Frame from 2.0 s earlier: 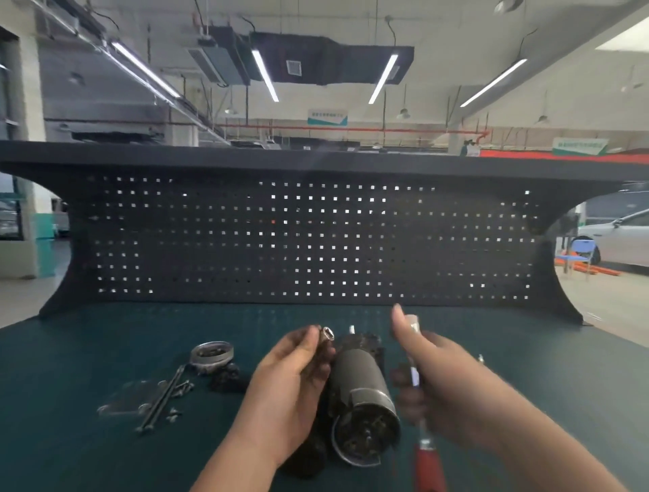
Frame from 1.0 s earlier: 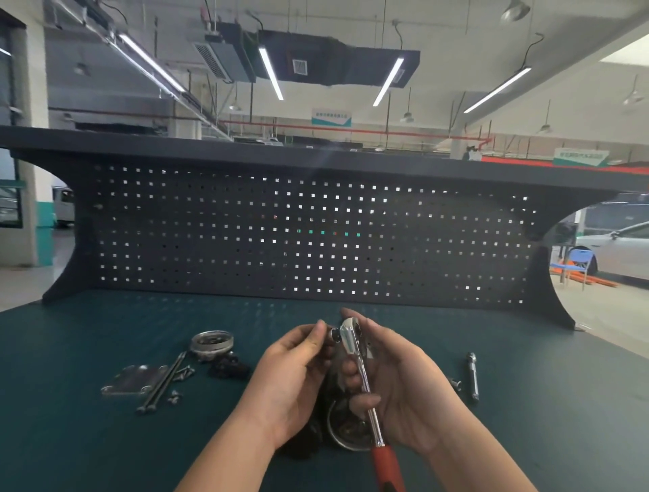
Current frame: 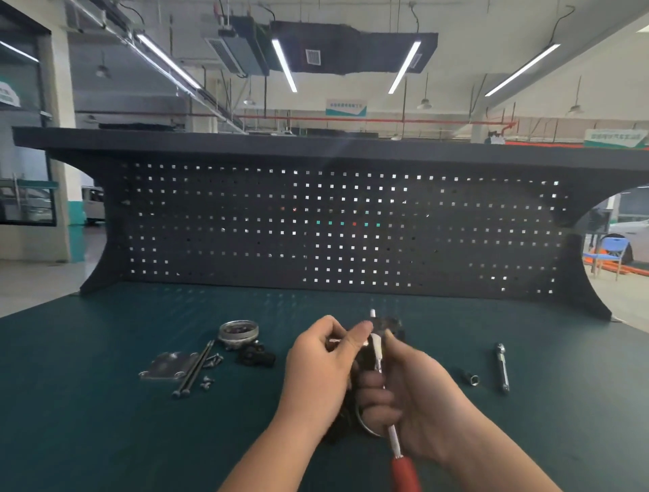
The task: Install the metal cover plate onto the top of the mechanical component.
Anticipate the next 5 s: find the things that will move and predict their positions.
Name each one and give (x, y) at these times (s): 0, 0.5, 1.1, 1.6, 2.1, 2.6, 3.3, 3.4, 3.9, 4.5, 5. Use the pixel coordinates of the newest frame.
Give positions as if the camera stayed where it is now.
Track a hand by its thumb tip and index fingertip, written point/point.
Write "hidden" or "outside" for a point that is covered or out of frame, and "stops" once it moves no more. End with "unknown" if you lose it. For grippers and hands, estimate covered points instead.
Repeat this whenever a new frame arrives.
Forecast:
red-handled ratchet wrench: (394, 441) (460, 400) (479, 435) (481, 398) stops
chrome bit socket: (347, 342) (424, 320) (430, 389) (433, 383) stops
round metal cover plate: (238, 333) (238, 333) (238, 333) (251, 326) (264, 285) (400, 343) (421, 342) (433, 330) (438, 205) (392, 246) (382, 263)
cylindrical motor assembly with warning label: (357, 385) (357, 385) (357, 385) (357, 385) (357, 385) (357, 385) (372, 364) (369, 357) (373, 320) (357, 320) (372, 333)
left hand: (368, 316)/(349, 355) (176, 367)/(170, 372) (195, 361)/(178, 376) (258, 327)/(244, 331) (260, 269)/(261, 287) (356, 306)/(357, 327) (361, 390)/(301, 321) (363, 388)/(301, 319) (335, 294)/(311, 306) (322, 223)/(305, 279) (292, 224)/(306, 233)
right hand: (374, 324)/(360, 361) (426, 326)/(432, 341) (434, 384)/(442, 399) (446, 337)/(436, 337) (397, 330)/(391, 326) (405, 301)/(392, 326) (422, 318)/(398, 345) (432, 305)/(411, 329) (419, 207)/(405, 207) (385, 233)/(375, 263) (367, 239)/(375, 256)

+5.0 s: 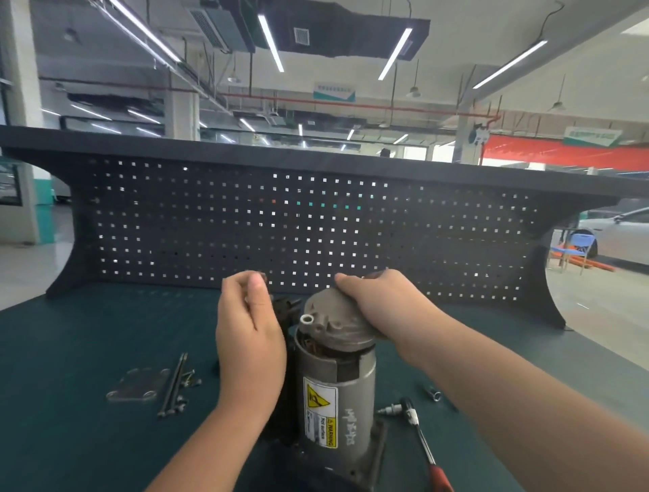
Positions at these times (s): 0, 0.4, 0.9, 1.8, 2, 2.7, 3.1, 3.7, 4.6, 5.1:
round metal cover plate: (340, 320) (334, 325) (334, 323) (342, 329) (339, 327) (329, 319) (329, 318) (324, 332) (334, 341) (338, 336)
left hand: (255, 277)/(270, 280) (248, 296)/(250, 294) (379, 367)/(302, 313) (359, 364)/(309, 313) (364, 365)/(301, 310) (384, 371)/(293, 327) (385, 372)/(296, 328) (385, 370)/(290, 323) (386, 367)/(301, 332) (166, 347)/(158, 344)
right hand: (332, 281)/(340, 295) (300, 333)/(304, 300) (304, 337)/(324, 302) (302, 313)/(355, 294) unknown

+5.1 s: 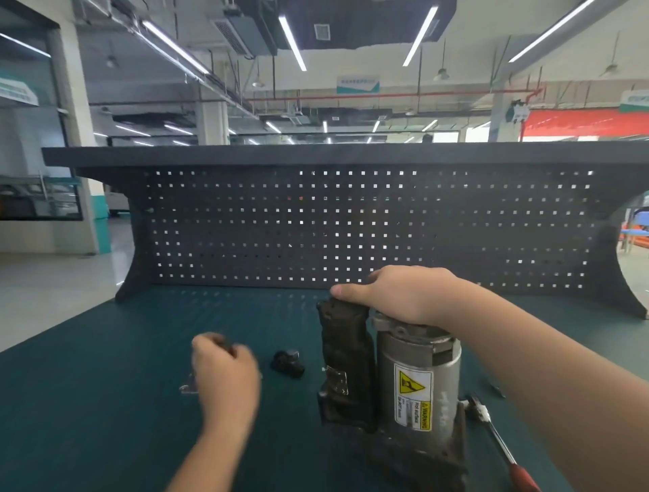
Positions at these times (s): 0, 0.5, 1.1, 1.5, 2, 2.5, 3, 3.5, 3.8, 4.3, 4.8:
round metal cover plate: (414, 329) (412, 328) (414, 329) (410, 329) (438, 316) stops
long steel bolt: (247, 378) (247, 378) (246, 364) (246, 359) (356, 253) (383, 251) (518, 180) (459, 221) (462, 290) stops
long steel bolt: (242, 378) (242, 378) (242, 364) (241, 357) (352, 261) (377, 259) (377, 244) (378, 245) (383, 251) (405, 241) (409, 221)
left hand: (232, 344)/(225, 341) (249, 400)/(244, 396) (246, 378)/(236, 384) (244, 371)/(237, 366) (344, 275)/(363, 287) (355, 276)/(394, 284) (359, 267)/(379, 296) (367, 274)/(379, 301) (370, 277)/(382, 299) (361, 253)/(392, 264) (428, 345)/(401, 296)
right hand: (327, 281)/(364, 308) (336, 279)/(380, 310) (338, 278)/(380, 306) (345, 274)/(378, 307) (389, 270)/(362, 196) (397, 259)/(350, 198) (469, 188)/(472, 234) (428, 246)/(452, 276) (422, 205)/(460, 203) (395, 245)/(382, 242) (391, 196)/(394, 226)

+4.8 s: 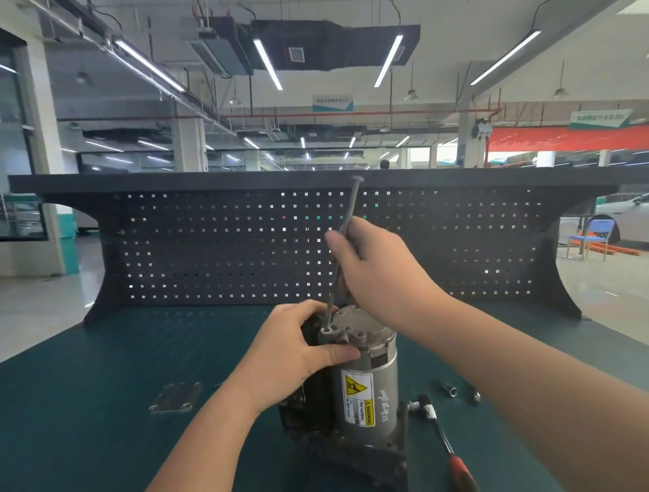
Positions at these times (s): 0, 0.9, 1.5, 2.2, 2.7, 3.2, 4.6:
long steel bolt: (342, 249) (346, 392) (346, 392) (351, 388) (339, 381) (342, 377) (345, 377)
left hand: (362, 351)/(344, 310) (386, 347)/(354, 314) (384, 348)/(362, 293) (355, 320)/(355, 320) (352, 325)/(358, 329) (347, 314)/(357, 322) (355, 379)/(354, 295)
right hand: (326, 228)/(331, 252) (311, 280)/(333, 275) (338, 457)/(384, 374) (335, 454)/(376, 358) (337, 429)/(400, 345) (319, 422)/(391, 348) (345, 418)/(393, 329)

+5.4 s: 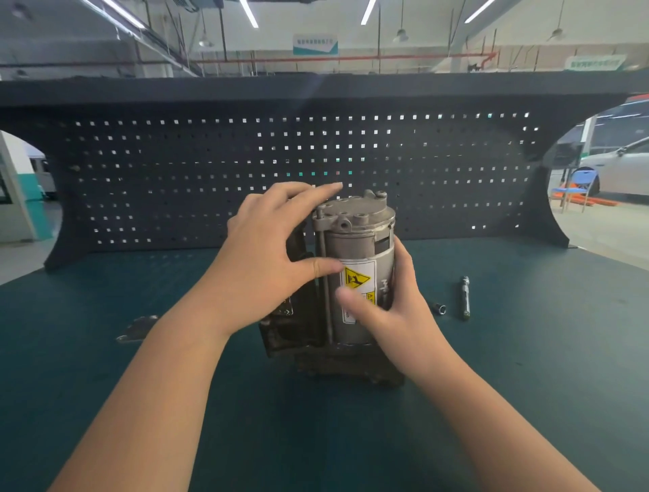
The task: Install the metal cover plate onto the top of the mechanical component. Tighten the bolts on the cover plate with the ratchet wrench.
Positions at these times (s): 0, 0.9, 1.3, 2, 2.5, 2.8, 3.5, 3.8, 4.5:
red-handled ratchet wrench: (449, 355) (449, 355) (449, 355) (449, 355) (442, 366) (440, 337) (474, 126) (476, 126) (445, 136)
chrome bit socket: (405, 320) (405, 320) (405, 320) (405, 320) (405, 320) (410, 272) (371, 138) (380, 147) (353, 161)
cylindrical motor assembly with warning label: (339, 289) (347, 296) (349, 297) (346, 297) (361, 292) (357, 289) (354, 274) (347, 271) (346, 268)
long steel bolt: (382, 198) (383, 241) (387, 253) (388, 251) (375, 181) stops
left hand: (352, 259)/(344, 173) (354, 280)/(301, 194) (355, 279)/(314, 192) (364, 271)/(305, 188) (397, 255)/(302, 202) (386, 262)/(338, 175) (389, 236)/(341, 167) (393, 234)/(362, 169) (368, 156)/(367, 161)
right hand: (341, 287)/(375, 226) (382, 256)/(382, 258) (385, 269)/(388, 271) (389, 277)/(383, 276) (404, 336)/(429, 346) (420, 291)/(430, 315) (406, 138)/(398, 104) (408, 138)/(405, 106) (385, 143)/(374, 119)

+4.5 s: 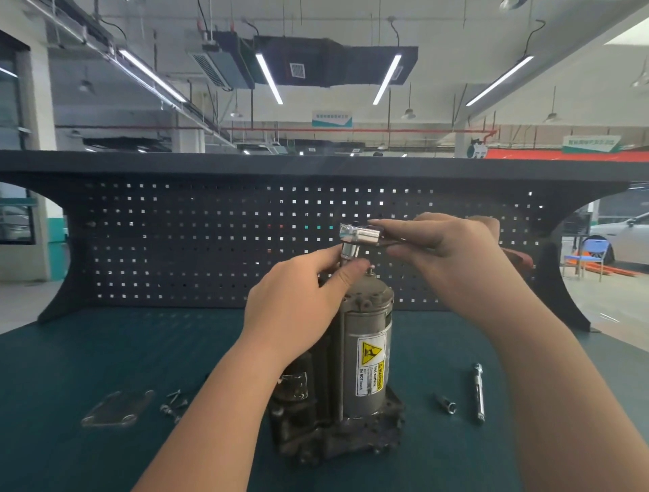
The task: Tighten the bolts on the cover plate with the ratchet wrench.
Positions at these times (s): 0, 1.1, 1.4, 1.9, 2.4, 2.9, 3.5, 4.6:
red-handled ratchet wrench: (441, 244) (442, 246) (443, 242) (430, 257) (429, 228) (449, 249) (442, 253) (429, 288)
chrome bit socket: (349, 253) (349, 256) (347, 252) (335, 254) (319, 240) (348, 257) (341, 260) (333, 262)
left hand: (363, 251)/(364, 251) (314, 212)/(353, 257) (369, 252)/(371, 245) (344, 249)/(357, 262) (327, 233)/(343, 258) (333, 240)/(359, 261) (313, 216)/(330, 271) (351, 252)/(331, 297)
right hand: (382, 236)/(369, 218) (383, 235)/(366, 217) (378, 234)/(359, 215) (371, 251)/(357, 231) (363, 218)/(363, 268) (402, 222)/(379, 236) (391, 215)/(373, 228) (353, 229)/(364, 248)

